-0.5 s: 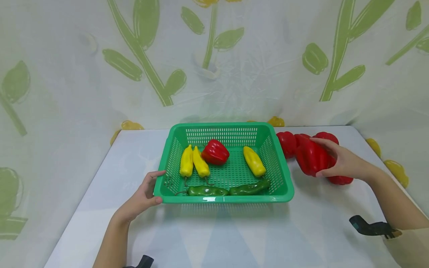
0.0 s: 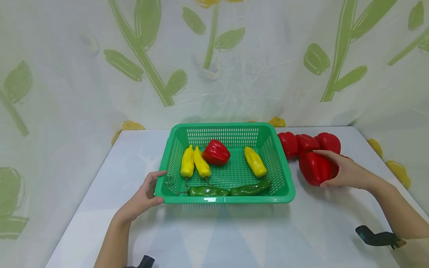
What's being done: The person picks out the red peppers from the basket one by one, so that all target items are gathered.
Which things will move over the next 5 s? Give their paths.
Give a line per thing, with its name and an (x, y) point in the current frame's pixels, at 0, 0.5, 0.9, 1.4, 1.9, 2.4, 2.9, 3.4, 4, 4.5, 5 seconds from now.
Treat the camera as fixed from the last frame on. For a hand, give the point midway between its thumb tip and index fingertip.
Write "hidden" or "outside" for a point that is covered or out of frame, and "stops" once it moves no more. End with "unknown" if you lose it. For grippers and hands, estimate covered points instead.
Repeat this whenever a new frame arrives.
right hand: (319, 169) (319, 172) (319, 170) (320, 166) (318, 157) (310, 150) (300, 144) (289, 138) (270, 130) (249, 129) (230, 133)

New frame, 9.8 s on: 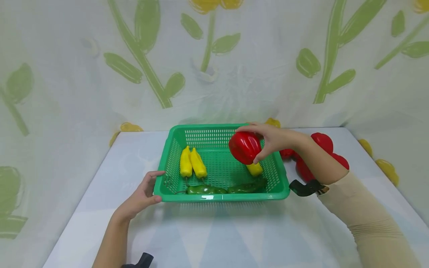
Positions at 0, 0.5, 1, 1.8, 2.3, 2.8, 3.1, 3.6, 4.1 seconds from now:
red bell pepper: hidden (262, 143) (283, 142) (302, 149) (296, 159) (293, 165) (292, 167) stops

